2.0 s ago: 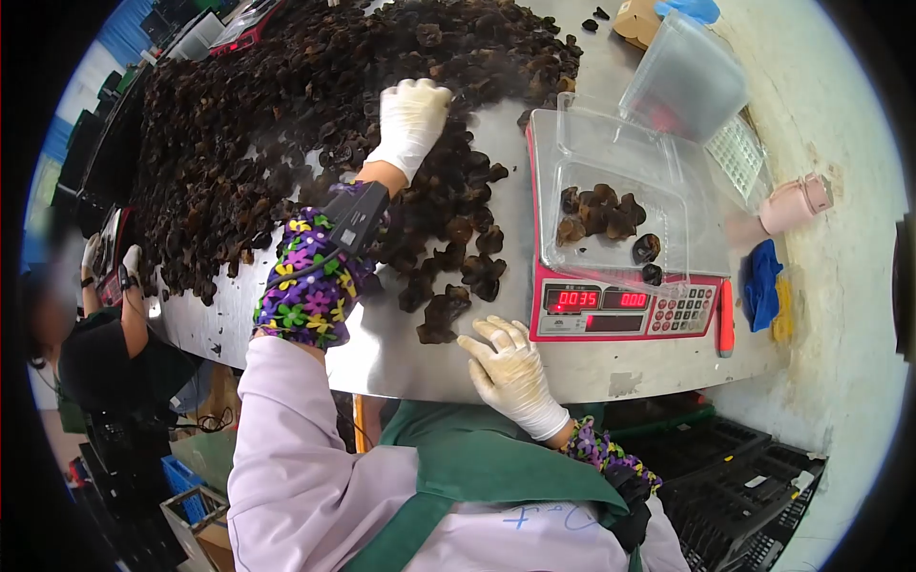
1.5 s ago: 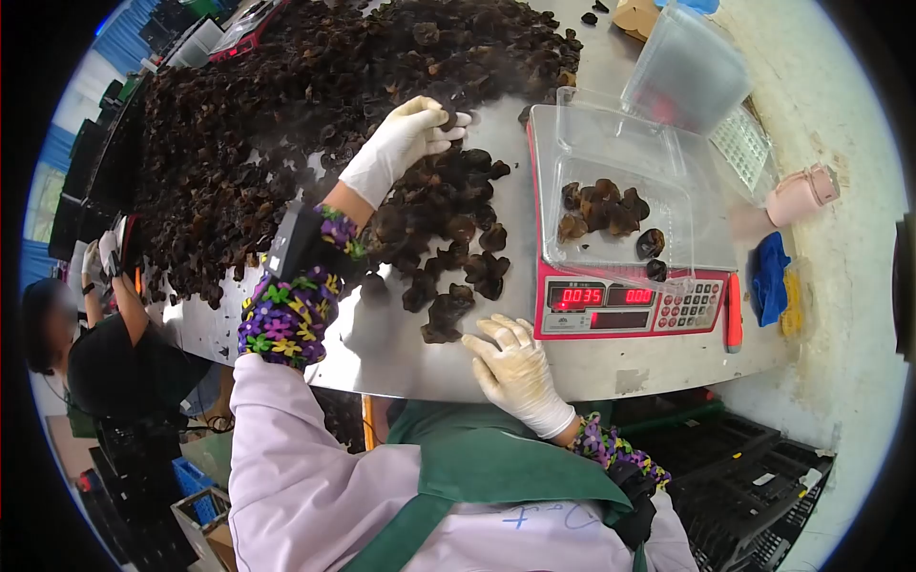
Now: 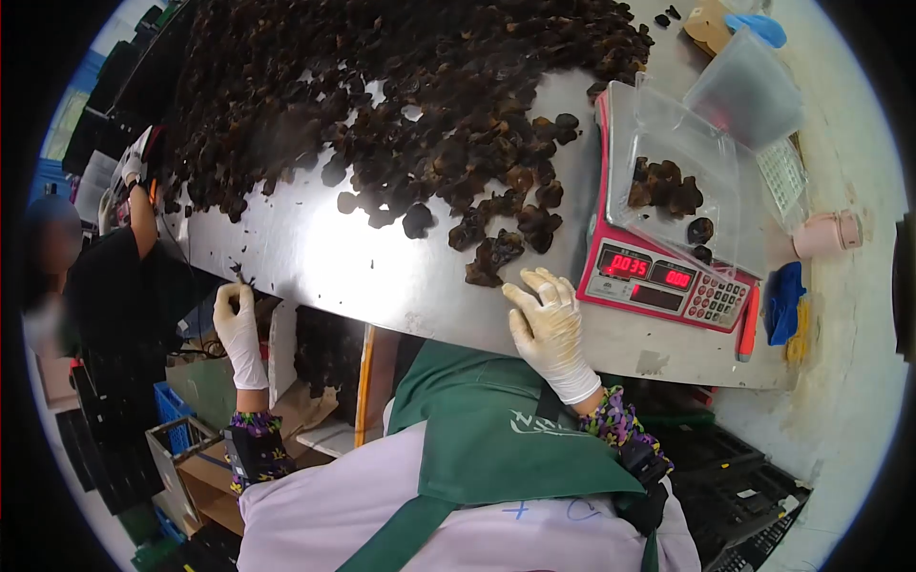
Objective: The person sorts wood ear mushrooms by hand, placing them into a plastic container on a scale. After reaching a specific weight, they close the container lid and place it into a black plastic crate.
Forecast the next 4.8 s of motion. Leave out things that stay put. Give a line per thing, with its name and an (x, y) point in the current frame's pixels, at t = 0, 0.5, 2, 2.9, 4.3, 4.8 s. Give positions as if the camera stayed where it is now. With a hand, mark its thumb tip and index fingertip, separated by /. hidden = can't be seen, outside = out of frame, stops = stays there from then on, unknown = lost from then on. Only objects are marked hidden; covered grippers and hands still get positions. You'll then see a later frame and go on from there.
handful of wood ear mushrooms: hidden hidden hidden hidden (524, 267) (507, 247)
left hand: (243, 286)/(245, 290) (434, 226)/(443, 203) (295, 272)/(288, 256) (398, 189)/(401, 190) (531, 263)/(546, 227) (463, 212)/(465, 203)
right hand: (514, 313)/(509, 287) (483, 303)/(466, 276) (536, 306)/(525, 280) (514, 312)/(499, 292) (502, 296)/(556, 236) (502, 292)/(557, 234)

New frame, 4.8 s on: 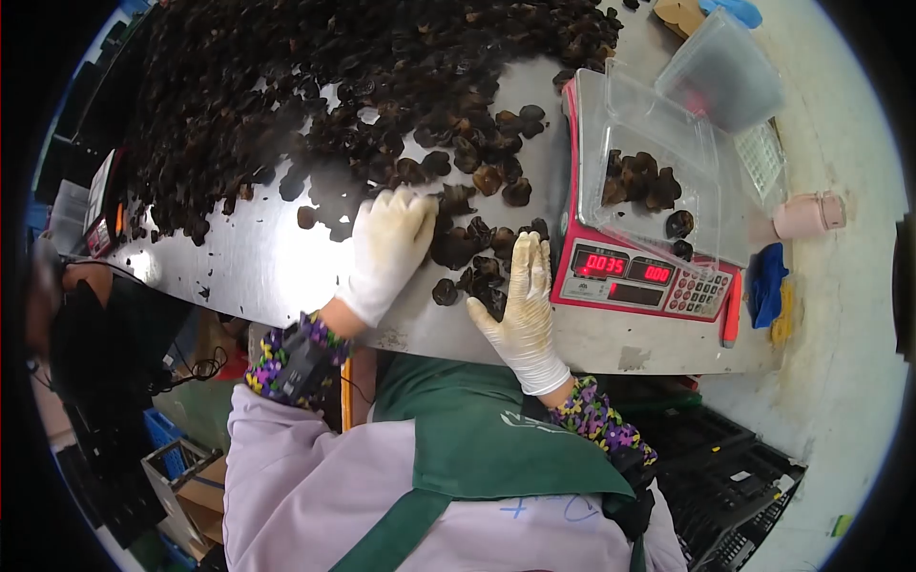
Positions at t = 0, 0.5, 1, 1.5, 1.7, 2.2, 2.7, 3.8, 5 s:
handful of wood ear mushrooms: (484, 255) (484, 255) (484, 255) (484, 255) (484, 255) (460, 266) (447, 265) (447, 264) (470, 246)
left hand: (426, 219)/(428, 209) (454, 205)/(462, 182) (462, 202)/(462, 196) (235, 282)/(233, 272) (278, 273)/(276, 255) (451, 236)/(439, 197) (427, 232)/(421, 199) (391, 255)/(391, 235) (480, 204)/(460, 143)
right hand: (474, 299)/(527, 237) (477, 298)/(525, 238) (478, 298)/(521, 238) (477, 301)/(518, 238) (479, 300)/(516, 239) (480, 298)/(519, 239) (483, 300)/(520, 240) (481, 299)/(518, 241) (442, 304)/(497, 220)

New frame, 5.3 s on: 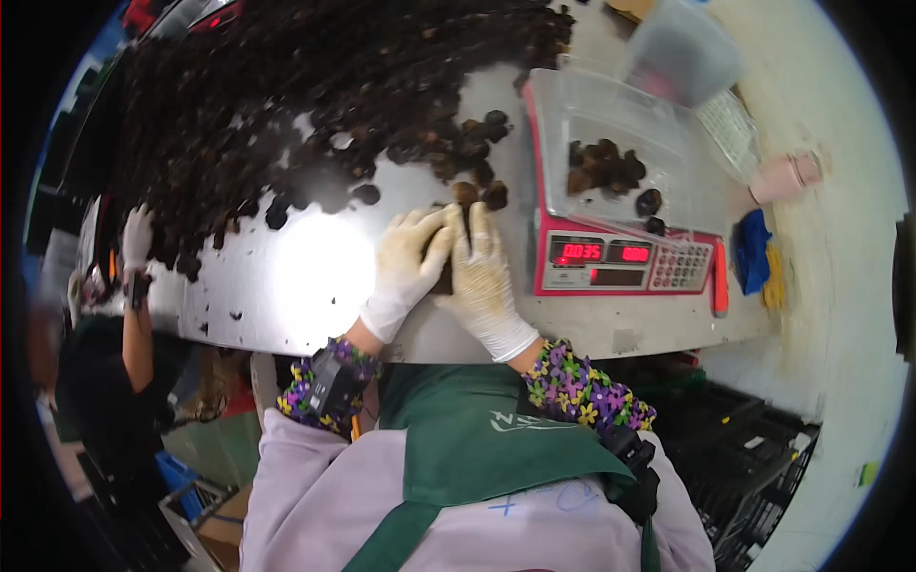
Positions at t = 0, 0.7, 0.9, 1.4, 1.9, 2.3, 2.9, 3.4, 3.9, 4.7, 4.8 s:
handful of wood ear mushrooms: (447, 257) (532, 157) (622, 167) (632, 172) stops
left hand: (451, 232)/(451, 212) (538, 75)/(547, 63) (626, 109)/(625, 108) (550, 75)/(563, 78) (598, 86)/(608, 77) (574, 43)/(575, 37) (595, 64)/(595, 63) (531, 109)/(555, 82) (589, 120)/(597, 106) (540, 166)/(559, 138) (590, 174)/(609, 146)
right hand: (431, 291)/(455, 208) (547, 163)/(579, 62) (617, 189)/(654, 94) (655, 192)/(681, 123) (696, 187)/(707, 158) (712, 211)/(716, 188) (716, 219)/(719, 198) (714, 222)/(717, 202) (716, 234)/(719, 213) (712, 237)/(714, 215) (708, 236)/(711, 215)

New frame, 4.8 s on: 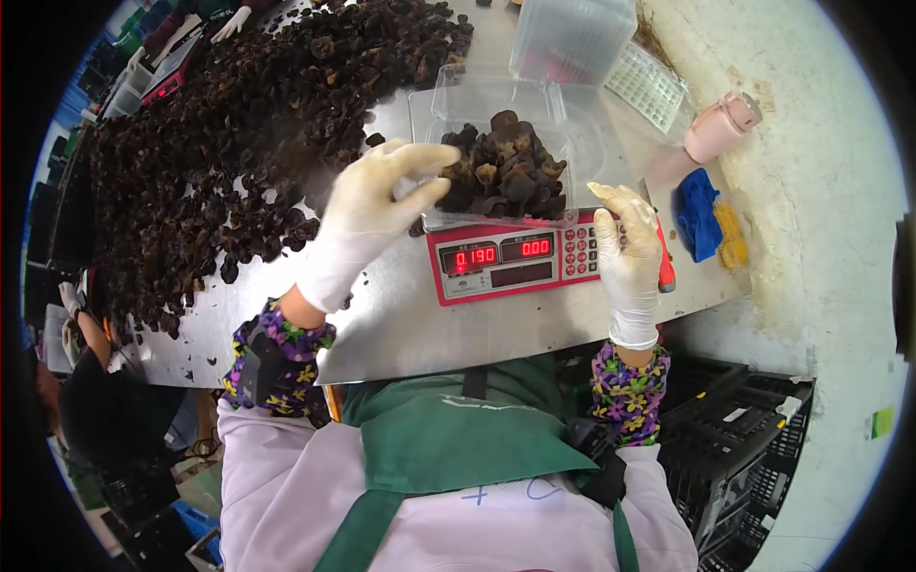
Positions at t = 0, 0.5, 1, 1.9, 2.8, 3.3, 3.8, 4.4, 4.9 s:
clear plastic clamshell container: (497, 150) (497, 150) (497, 150) (497, 150) (497, 150) (497, 150) (497, 150) (494, 133) (491, 129)
handful of wood ear mushrooms: (501, 170) (501, 170) (501, 170) (501, 170) (501, 170) (501, 170) (501, 170) (487, 151) (488, 152)
brown wood ear mushroom piece: (505, 123) (505, 123) (505, 123) (505, 123) (499, 121) (417, 108) hidden hidden hidden
left hand: (436, 188)/(449, 155) (446, 151)/(462, 130) (355, 224)/(352, 194) (494, 132)/(489, 108) (485, 124)/(500, 108) (399, 115)/(405, 97) (353, 201)/(351, 182) (457, 185)/(428, 120) (439, 158)/(407, 133)
right hand: (598, 213)/(596, 190) (608, 219)/(608, 197) (603, 216)/(604, 194) (601, 217)/(599, 194) (608, 222)/(606, 201) (609, 222)/(608, 202) (604, 218)/(604, 198) (596, 150)/(591, 127) (602, 64)/(561, 70)

